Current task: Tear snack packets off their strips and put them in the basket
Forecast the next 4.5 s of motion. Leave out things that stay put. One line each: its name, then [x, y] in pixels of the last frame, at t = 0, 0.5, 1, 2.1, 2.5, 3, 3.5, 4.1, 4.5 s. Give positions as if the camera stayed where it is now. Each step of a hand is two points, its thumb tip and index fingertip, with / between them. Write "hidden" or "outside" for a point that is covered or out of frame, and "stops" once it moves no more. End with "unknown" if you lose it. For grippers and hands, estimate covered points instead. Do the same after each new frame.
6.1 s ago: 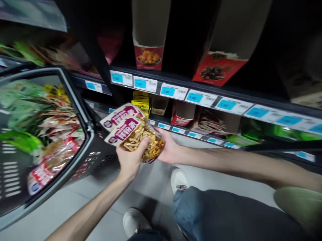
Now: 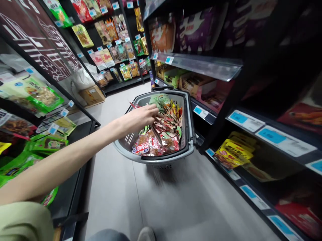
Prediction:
bunch of red snack packets: [152, 129] [175, 130] [190, 125] [236, 121] [244, 194] [256, 195] [227, 196] [215, 199] [202, 188]
left hand: [154, 123]/[150, 127] [184, 130]/[183, 132] [215, 115]/[247, 100] [214, 143]/[211, 126] [232, 198]/[227, 185] [203, 188]/[197, 174] [205, 188]/[203, 178] [207, 185]/[207, 182] [203, 183]/[195, 163]

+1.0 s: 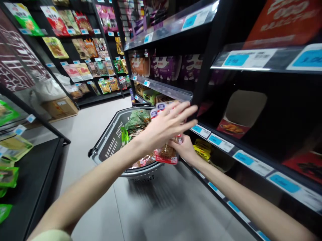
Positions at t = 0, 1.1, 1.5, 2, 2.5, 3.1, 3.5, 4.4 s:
bunch of red snack packets: [167, 137] [193, 133] [207, 187] [216, 187] [199, 193] [191, 199] [182, 192] [193, 197]
left hand: [180, 130]/[194, 121] [183, 149]/[181, 137] [200, 192]/[197, 183] [182, 191]/[177, 180] [183, 190]/[182, 182] [185, 188]/[185, 185] [182, 187]/[175, 171] [192, 182]/[190, 177]
right hand: [167, 140]/[168, 136] [184, 146]/[183, 137] [205, 197]/[201, 185] [211, 191]/[211, 184] [202, 198]/[201, 190] [193, 207]/[189, 200] [209, 191]/[207, 189] [191, 196]/[193, 185]

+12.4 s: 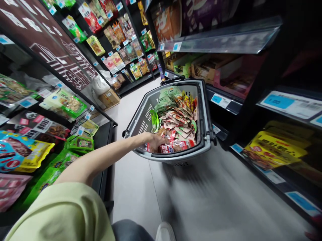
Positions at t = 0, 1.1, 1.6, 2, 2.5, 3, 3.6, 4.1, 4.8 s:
bunch of red snack packets: [164, 143] [158, 141] [157, 137] [160, 120] [156, 113] [151, 99] [183, 113] [213, 115] [224, 116]
left hand: [156, 153]/[166, 149] [156, 140]/[161, 139] [157, 137]/[160, 135] [151, 126]/[155, 122] [148, 123]/[150, 120] [160, 104]/[157, 101] [181, 107]/[182, 110] [184, 120]/[184, 111] [183, 109]/[183, 107]

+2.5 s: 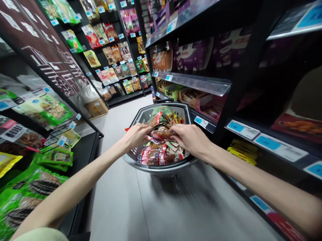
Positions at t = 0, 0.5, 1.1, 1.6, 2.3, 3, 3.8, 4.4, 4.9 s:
bunch of red snack packets: [156, 129] [155, 117] [182, 131] [203, 134] [210, 135] [224, 134] [241, 127] [241, 127] [242, 140]
left hand: [148, 137]/[150, 134] [162, 121]/[159, 119] [181, 127]/[181, 128] [185, 136]/[183, 129] [183, 128]/[182, 126] [186, 139]/[179, 130] [213, 131]/[209, 123] [216, 134]/[214, 130] [220, 121]/[204, 112]
right hand: [174, 136]/[173, 135] [220, 151]/[217, 134] [205, 148]/[200, 142] [248, 124]/[241, 121] [241, 132]/[239, 124] [246, 128]/[248, 119] [265, 116]/[256, 112] [246, 134]/[242, 118] [242, 148]/[246, 142]

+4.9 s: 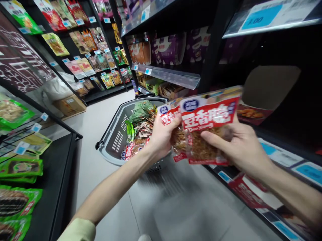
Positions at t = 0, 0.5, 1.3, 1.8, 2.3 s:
bunch of red snack packets: [204, 129] [200, 153] [203, 158] [203, 166] [208, 159]
left hand: [186, 113]/[176, 106] [190, 118]/[190, 120] [220, 193]/[210, 167] [214, 188]/[196, 150] [184, 156]/[191, 152]
right hand: [202, 135]/[206, 129] [194, 149]/[191, 142] [193, 171]/[197, 155] [194, 175]/[191, 162] [197, 180]/[201, 158]

